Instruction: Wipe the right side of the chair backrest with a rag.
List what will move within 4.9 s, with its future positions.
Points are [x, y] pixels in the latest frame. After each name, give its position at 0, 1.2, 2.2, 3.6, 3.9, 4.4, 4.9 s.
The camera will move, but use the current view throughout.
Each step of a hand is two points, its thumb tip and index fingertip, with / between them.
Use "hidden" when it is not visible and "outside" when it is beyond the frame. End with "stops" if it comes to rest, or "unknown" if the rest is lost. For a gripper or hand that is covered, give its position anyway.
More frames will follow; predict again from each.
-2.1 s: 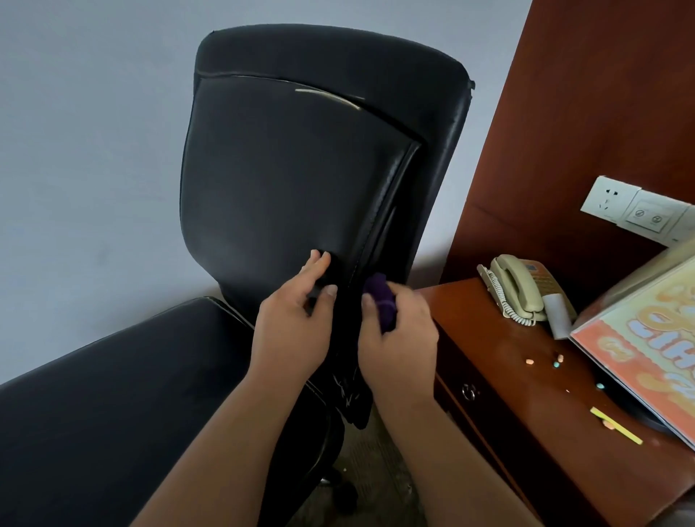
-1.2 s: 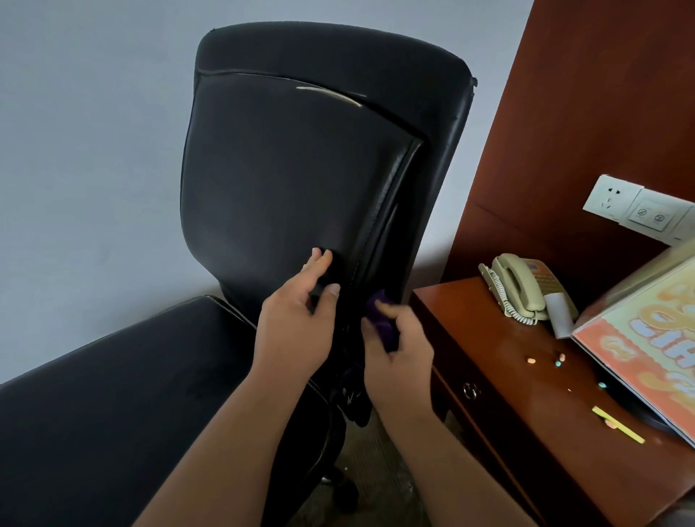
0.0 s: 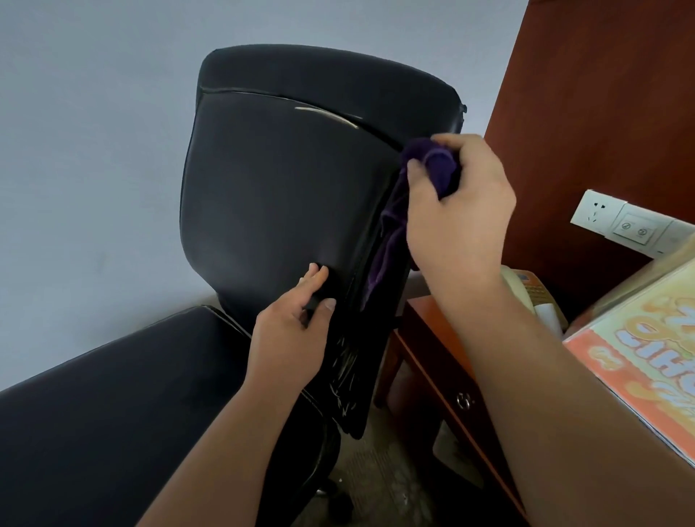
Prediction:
purple cleaning rag: [413, 187] [353, 351] [362, 311] [347, 359] [352, 385] [343, 383] [405, 311]
left hand: [330, 303]/[325, 264] [328, 305]/[325, 265] [329, 307]/[324, 267] [323, 331]/[309, 300] [325, 338]/[307, 306] [313, 331]/[307, 342] [321, 324]/[309, 341]
right hand: [418, 165]/[425, 151] [339, 355]/[343, 329] [357, 301]/[363, 290] [336, 357]/[346, 338] [339, 382]/[346, 362] [332, 378]/[343, 362] [391, 300]/[413, 296]

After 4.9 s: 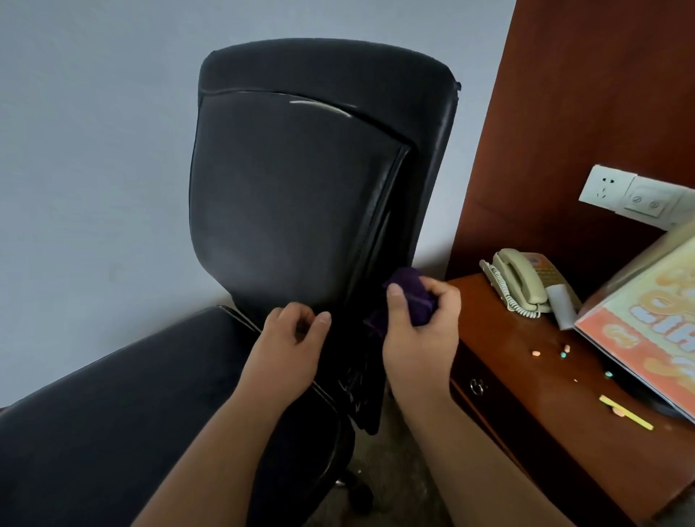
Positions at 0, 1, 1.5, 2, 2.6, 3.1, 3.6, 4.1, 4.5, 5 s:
purple cleaning rag: [408, 296] [426, 112] [382, 291] [343, 305] [374, 281] [367, 314] [367, 335] [348, 329] [348, 324] [368, 318]
right hand: [394, 286]/[415, 281] [427, 88]/[447, 86] [370, 297]/[375, 278] [330, 312]/[333, 289] [373, 291]/[382, 263] [351, 322]/[371, 292] [354, 335]/[366, 311] [330, 325]/[341, 313] [337, 324]/[342, 304] [357, 328]/[363, 302]

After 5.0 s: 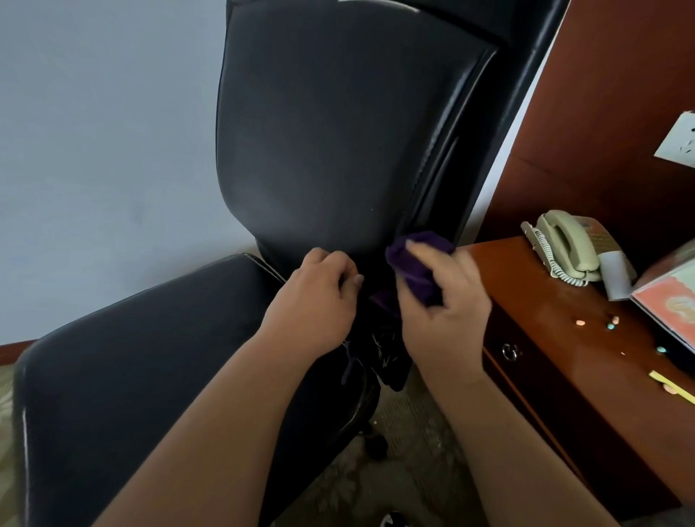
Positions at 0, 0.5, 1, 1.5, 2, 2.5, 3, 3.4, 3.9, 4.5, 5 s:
purple cleaning rag: [414, 266] [434, 322] [400, 349] [402, 354] [399, 355] [395, 347] [387, 355] [383, 348] [347, 369] [360, 368] [445, 340]
left hand: [359, 269]/[355, 278] [361, 292]/[345, 308] [362, 289]/[346, 305] [364, 293]/[346, 306] [380, 301]/[356, 304] [391, 298]/[356, 302] [390, 290]/[365, 314] [391, 287]/[366, 311] [393, 288]/[367, 313] [394, 287]/[369, 306] [398, 283]/[360, 306]
right hand: [400, 276]/[410, 248] [421, 327]/[426, 308] [394, 346]/[395, 333] [392, 348]/[391, 343] [393, 351]/[390, 349] [389, 335]/[391, 330] [377, 345]/[381, 339] [373, 339]/[377, 331] [356, 334]/[367, 337] [367, 336]/[383, 332] [433, 340]/[439, 332]

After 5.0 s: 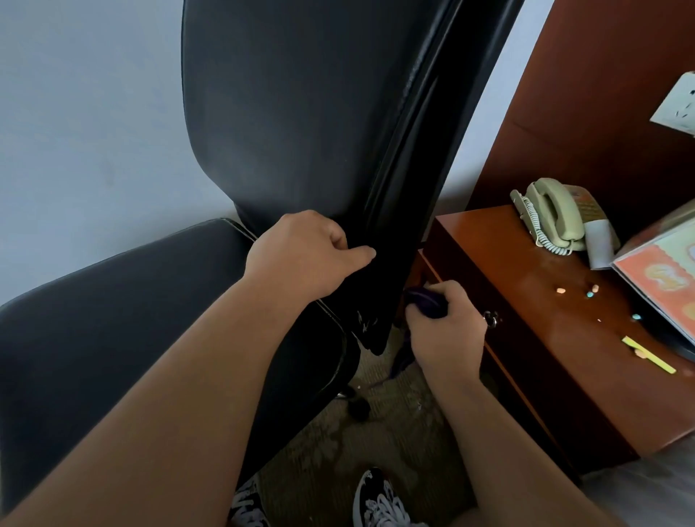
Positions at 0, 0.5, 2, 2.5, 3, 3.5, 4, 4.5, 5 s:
purple cleaning rag: [424, 304] [379, 327] [364, 329] [349, 322] [349, 325] [348, 330] [348, 330] [347, 329] [346, 324]
right hand: [412, 304]/[417, 296] [376, 326]/[373, 312] [367, 330]/[372, 325] [357, 312]/[364, 311] [363, 309]/[370, 318] [368, 312]/[373, 327] [369, 309]/[374, 328] [364, 304]/[373, 321] [360, 303]/[369, 306]

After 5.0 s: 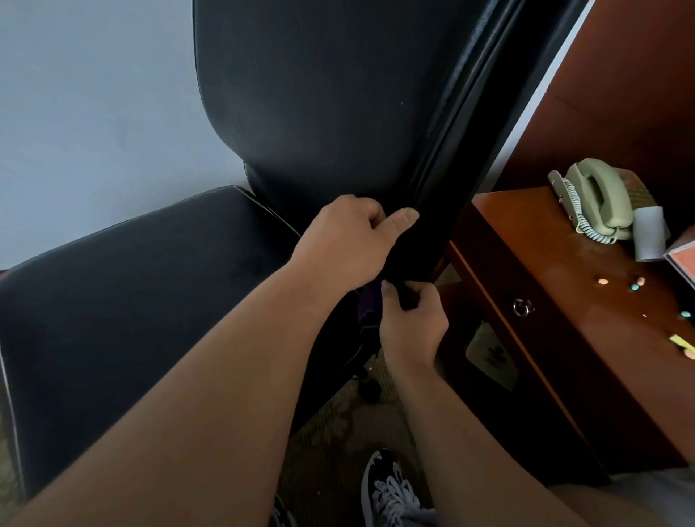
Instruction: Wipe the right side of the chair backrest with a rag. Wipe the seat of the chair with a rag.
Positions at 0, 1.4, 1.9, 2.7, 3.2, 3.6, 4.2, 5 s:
purple cleaning rag: [372, 304] [372, 318] [356, 311] [335, 316] [328, 320] [337, 328] [344, 338] [325, 324]
left hand: [412, 204]/[384, 241] [413, 206]/[384, 241] [412, 205]/[383, 242] [380, 240]/[355, 251] [290, 287]/[295, 287] [288, 384]/[281, 306] [287, 382]/[283, 307] [319, 382]/[286, 309]
right hand: [389, 282]/[398, 286] [392, 293]/[404, 305] [372, 282]/[384, 285] [374, 306]/[377, 286] [334, 330]/[370, 299] [353, 326]/[366, 304] [353, 340]/[366, 319] [334, 336]/[338, 294]

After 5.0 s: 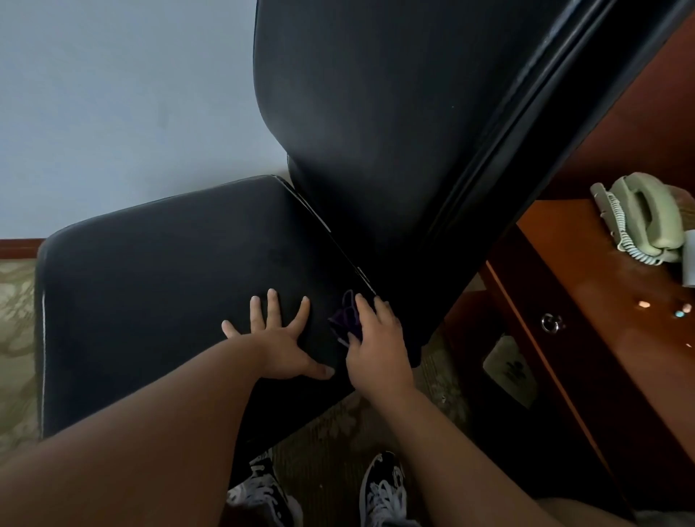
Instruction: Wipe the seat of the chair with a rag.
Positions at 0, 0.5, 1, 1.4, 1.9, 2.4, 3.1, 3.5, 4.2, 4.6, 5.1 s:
purple cleaning rag: [346, 318] [340, 309] [335, 307] [326, 292] [328, 300] [321, 289] [346, 318] [317, 285] [348, 324] [308, 270] [345, 322]
right hand: [354, 331]/[361, 290] [334, 325]/[366, 292] [332, 323]/[358, 293] [329, 298]/[337, 274] [340, 322]/[349, 279] [326, 298]/[337, 266] [352, 342]/[369, 301] [320, 289]/[331, 259] [357, 332]/[361, 298] [314, 268]/[318, 247] [356, 339]/[356, 309]

